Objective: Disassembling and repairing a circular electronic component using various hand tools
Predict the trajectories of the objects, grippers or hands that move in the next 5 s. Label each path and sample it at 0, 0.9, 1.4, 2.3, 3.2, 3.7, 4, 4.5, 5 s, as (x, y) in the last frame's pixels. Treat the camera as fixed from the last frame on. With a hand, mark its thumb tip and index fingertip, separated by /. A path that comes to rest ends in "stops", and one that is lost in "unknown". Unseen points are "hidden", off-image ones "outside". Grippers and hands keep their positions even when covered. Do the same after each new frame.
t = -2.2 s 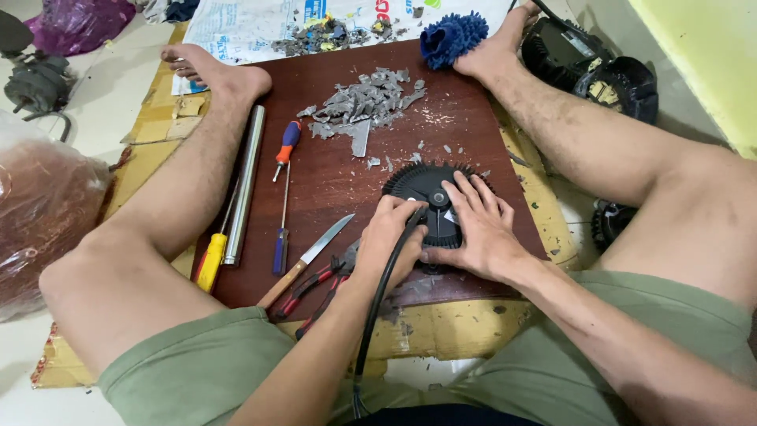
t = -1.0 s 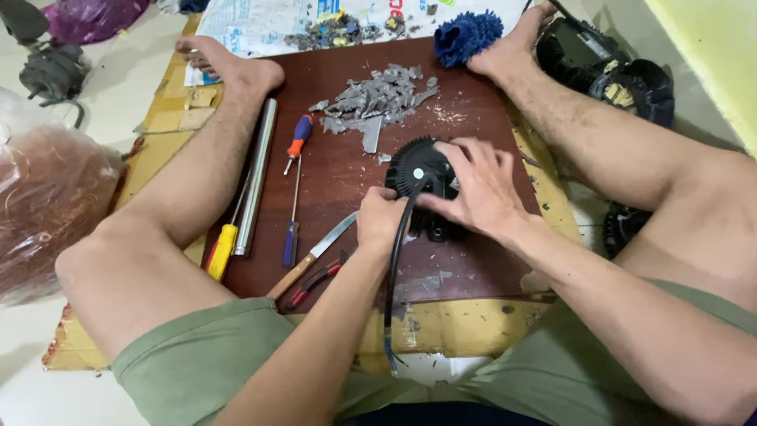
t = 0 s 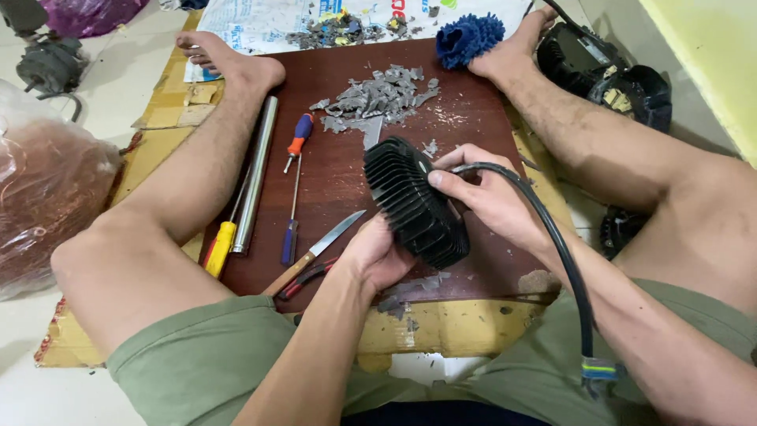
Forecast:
round black finned housing: (415, 202) (426, 204) (432, 209) (441, 214) (460, 206) (456, 212) (454, 208) (431, 167) (405, 178)
black power cable: (556, 237) (590, 213) (597, 214) (671, 280) (516, 214) (513, 207) (561, 232) (656, 280) (448, 196)
small multicolored label tag: (600, 369) (670, 345) (683, 339) (717, 353) hidden hidden hidden (715, 278) (715, 274)
left hand: (422, 200)/(432, 197) (434, 194)/(433, 182) (382, 177)/(432, 183) (457, 206)/(441, 206) (480, 205)/(464, 203) (466, 199)/(451, 204) (472, 199)/(464, 195) (458, 187)/(440, 184) (438, 160)/(426, 162)
right hand: (428, 174)/(432, 165) (483, 181)/(466, 170) (461, 192)/(488, 203) (476, 204)/(515, 229) (486, 224)/(494, 211) (480, 216)/(486, 211) (483, 223)/(470, 207) (459, 194)/(463, 244) (434, 211)/(442, 193)

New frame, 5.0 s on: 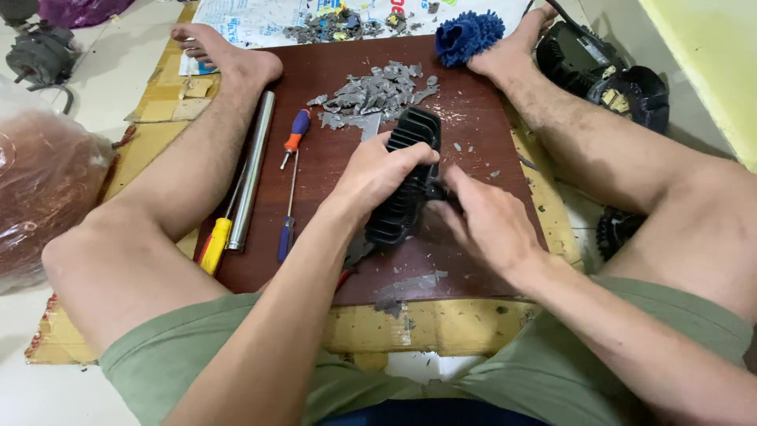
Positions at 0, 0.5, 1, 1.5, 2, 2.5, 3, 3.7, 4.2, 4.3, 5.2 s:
round black finned housing: (405, 178) (404, 180) (420, 176) (416, 177) (424, 176) (419, 170) (433, 174) (455, 217) (467, 233) (457, 213) (506, 200)
black power cable: (447, 195) (533, 284) (584, 249) (444, 200) (539, 267) (583, 299) (486, 215) (497, 224) (502, 209) (451, 240) (526, 251)
small multicolored label tag: (713, 278) (713, 274) (712, 270) hidden hidden hidden hidden hidden hidden hidden (558, 386)
left hand: (438, 160)/(426, 161) (433, 174)/(423, 168) (456, 171)/(442, 164) (449, 180)/(437, 172) (451, 178)/(439, 171) (456, 177)/(441, 167) (460, 179)/(450, 170) (434, 204)/(437, 204) (434, 190)/(443, 199) (424, 183)/(431, 191) (455, 184)/(443, 202)
right hand: (433, 210)/(442, 192) (426, 193)/(419, 217) (445, 202)/(455, 194) (437, 202)/(441, 215) (443, 193)/(436, 229) (446, 227)/(459, 209) (471, 219)/(476, 213) (495, 213)/(487, 234) (497, 199)/(499, 234) (444, 255)/(458, 233) (545, 143)/(520, 160)

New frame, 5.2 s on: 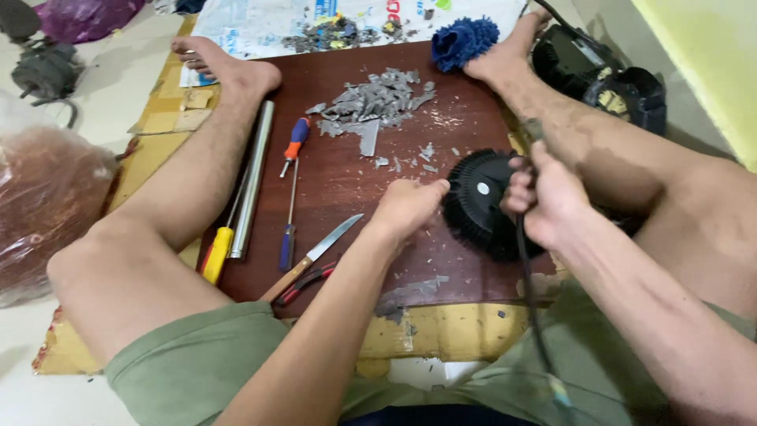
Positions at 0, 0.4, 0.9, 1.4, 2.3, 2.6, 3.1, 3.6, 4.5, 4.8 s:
black power cable: (523, 254) (454, 166) (369, 182) (381, 177) (410, 189) (397, 193) (421, 168) (440, 194) (425, 202) (432, 204)
wooden-handled knife: (310, 258) (310, 258) (310, 258) (310, 258) (310, 258) (310, 258) (310, 258) (309, 258) (356, 268) (370, 301)
red and black pliers: (315, 278) (315, 278) (315, 278) (315, 278) (315, 278) (315, 278) (315, 278) (334, 275) (336, 269) (336, 267)
small multicolored label tag: (558, 391) (402, 248) (422, 244) (416, 249) (437, 230) (433, 232) (434, 199) (435, 249) (397, 249) (404, 250)
left hand: (450, 190)/(439, 208) (418, 199)/(439, 210) (398, 196)/(407, 200) (403, 191)/(402, 201) (429, 233)/(432, 232) (427, 236)/(430, 238) (373, 252)/(361, 253) (350, 281)/(336, 270) (366, 251)/(382, 270) (379, 300)/(387, 321)
right hand: (539, 147)/(514, 165) (503, 114)/(492, 128) (422, 207)/(420, 212) (422, 240)/(415, 252) (443, 214)/(434, 232) (428, 186)/(414, 218) (419, 175)/(417, 190) (438, 218)/(432, 236) (408, 227)/(396, 242) (419, 232)/(408, 241)

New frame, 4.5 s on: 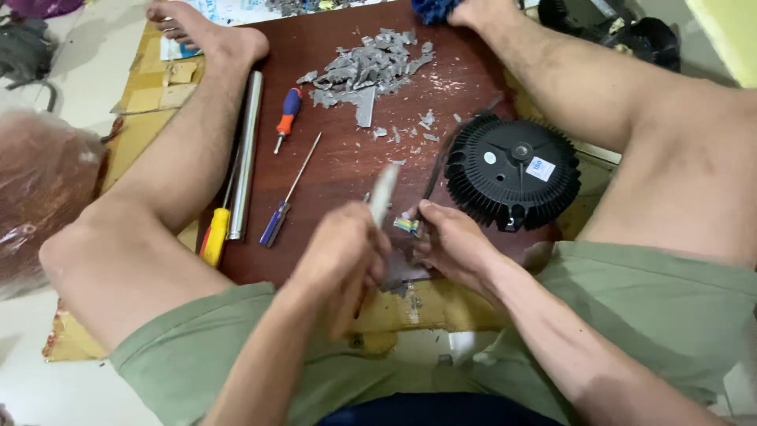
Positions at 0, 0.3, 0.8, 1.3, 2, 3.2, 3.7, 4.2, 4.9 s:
black power cable: (434, 174) (436, 180) (433, 178) (435, 179) (433, 185) (426, 285) (424, 288) (428, 287) (422, 290)
wooden-handled knife: (364, 246) (379, 281) (378, 297) (380, 329) (360, 297) (387, 306) (383, 307) (384, 307) (384, 298)
small multicolored label tag: (406, 224) (412, 225) (413, 227) (415, 229) (416, 239) (414, 192) (406, 199) (407, 200) (399, 205)
left hand: (374, 227)/(391, 246) (389, 278)/(398, 298) (390, 279)/(398, 304) (396, 277)/(407, 295) (367, 254)/(382, 256) (406, 247)/(416, 255) (401, 249)/(416, 261) (404, 246)/(417, 258) (396, 238)/(409, 248)
right hand: (417, 202)/(404, 217) (427, 205)/(416, 215) (428, 205)/(418, 219) (429, 205)/(423, 219) (421, 212)/(420, 230) (420, 211)/(415, 209) (416, 215)/(410, 217) (418, 215)/(411, 218) (409, 221)/(402, 227)

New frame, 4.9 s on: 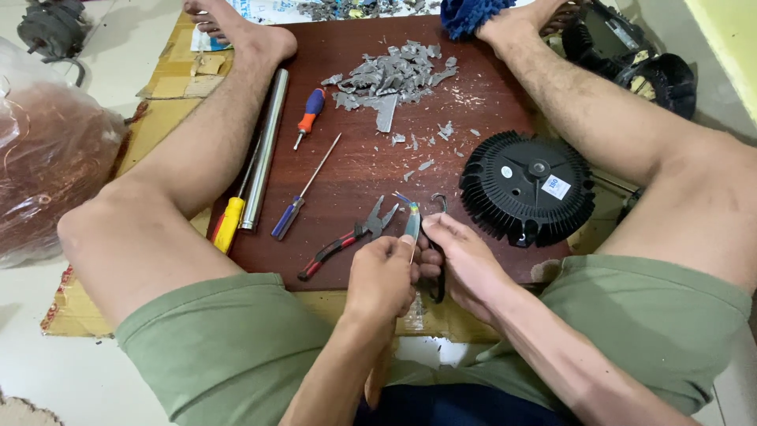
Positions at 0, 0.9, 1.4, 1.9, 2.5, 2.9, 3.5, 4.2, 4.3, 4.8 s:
black power cable: (440, 284) (444, 307) (453, 313) (453, 313) (453, 313) (453, 313) (391, 217) (417, 152) (425, 148) (413, 157)
wooden-handled knife: (395, 296) (240, 249) (390, 270) (397, 296) (382, 308) (377, 302) (376, 292) (388, 222) (387, 251) (402, 297)
small multicolored label tag: (413, 207) (233, 180) (403, 204) (427, 212) (464, 145) (400, 71) stops
left hand: (407, 239)/(419, 250) (237, 206)/(229, 190) (397, 216)/(412, 223) (422, 219)/(432, 233) (400, 263)/(401, 272) (389, 257)/(394, 261) (393, 223)/(394, 239) (387, 175)/(397, 180) (391, 201)/(403, 208) (414, 239)/(431, 252)
right hand: (422, 223)/(414, 229) (451, 231)/(443, 245) (465, 226)/(499, 188) (427, 223)/(423, 216) (463, 158)/(474, 158) (431, 132)/(432, 120) (415, 155)/(408, 165) (427, 206)/(410, 208) (432, 193)/(420, 198) (431, 221)/(414, 211)

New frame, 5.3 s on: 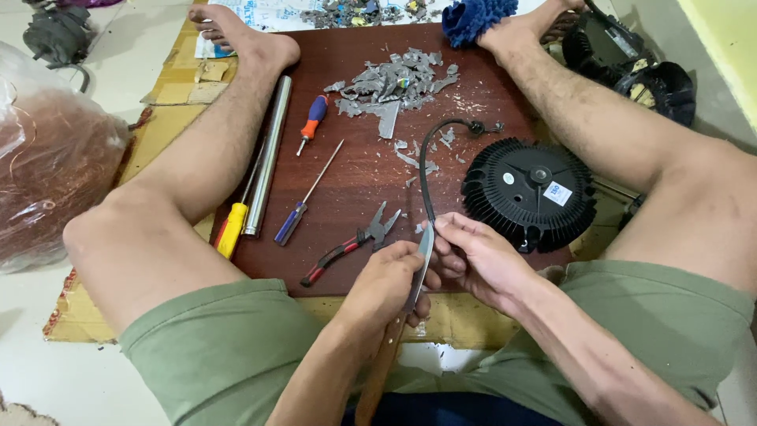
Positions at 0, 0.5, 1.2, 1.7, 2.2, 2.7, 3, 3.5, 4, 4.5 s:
black power cable: (422, 166) (426, 166) (427, 166) (438, 170) (440, 175) (422, 194) (437, 177) stops
wooden-handled knife: (405, 310) (409, 303) (409, 305) (407, 322) (405, 324) (289, 238) (399, 331) (409, 335) (415, 334) (418, 335)
left hand: (421, 255)/(435, 259) (423, 245)/(435, 255) (425, 248)/(438, 260) (419, 233)/(420, 253) (413, 245)/(406, 247) (338, 194)/(327, 198) (415, 241)/(415, 254) (436, 252)/(436, 266) stops
right hand: (433, 223)/(428, 229) (437, 226)/(434, 229) (434, 226)/(431, 231) (437, 220)/(441, 242) (428, 230)/(432, 252) (434, 265)/(429, 285) (448, 244)/(439, 256) stops

